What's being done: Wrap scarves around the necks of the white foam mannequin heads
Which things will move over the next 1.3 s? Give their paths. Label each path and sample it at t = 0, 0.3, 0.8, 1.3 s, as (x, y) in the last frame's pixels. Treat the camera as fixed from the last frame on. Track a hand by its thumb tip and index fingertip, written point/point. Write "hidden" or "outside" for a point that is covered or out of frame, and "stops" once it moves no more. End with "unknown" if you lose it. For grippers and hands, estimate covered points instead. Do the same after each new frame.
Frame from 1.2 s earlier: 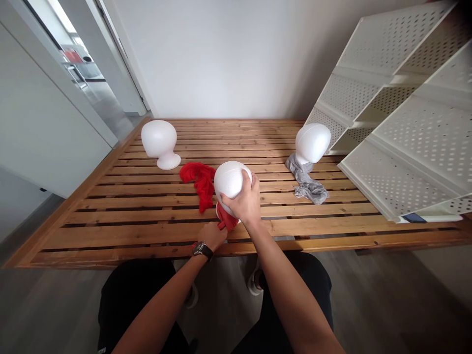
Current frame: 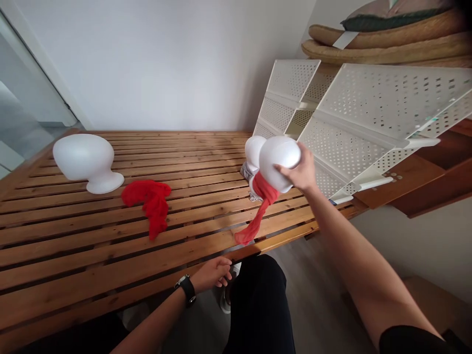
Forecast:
white foam mannequin head: (278, 164) (298, 159) (283, 165) (281, 164)
coral pink scarf: (261, 205) (284, 194) (272, 193) (269, 193)
left hand: (234, 265)/(231, 265) (217, 257)/(214, 261) (207, 253)/(205, 262) (208, 253)/(206, 263)
right hand: (275, 167)/(296, 142) (296, 160)/(316, 143) (282, 167)/(297, 153) (277, 166)/(293, 152)

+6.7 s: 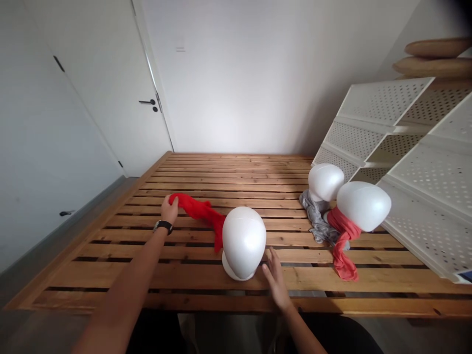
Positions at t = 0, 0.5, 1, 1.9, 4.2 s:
bright red scarf: (202, 212) (103, 293) outside hidden hidden
left hand: (177, 196)/(178, 196) (103, 190)/(114, 197) unknown

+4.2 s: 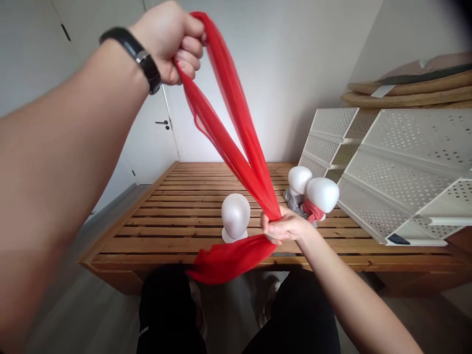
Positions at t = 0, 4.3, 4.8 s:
bright red scarf: (252, 177) (228, 244) (216, 252)
left hand: (183, 40)/(193, 33) (217, 237)/(213, 238) unknown
right hand: (269, 227)/(265, 230) (258, 251)/(262, 246) (220, 216)/(234, 194)

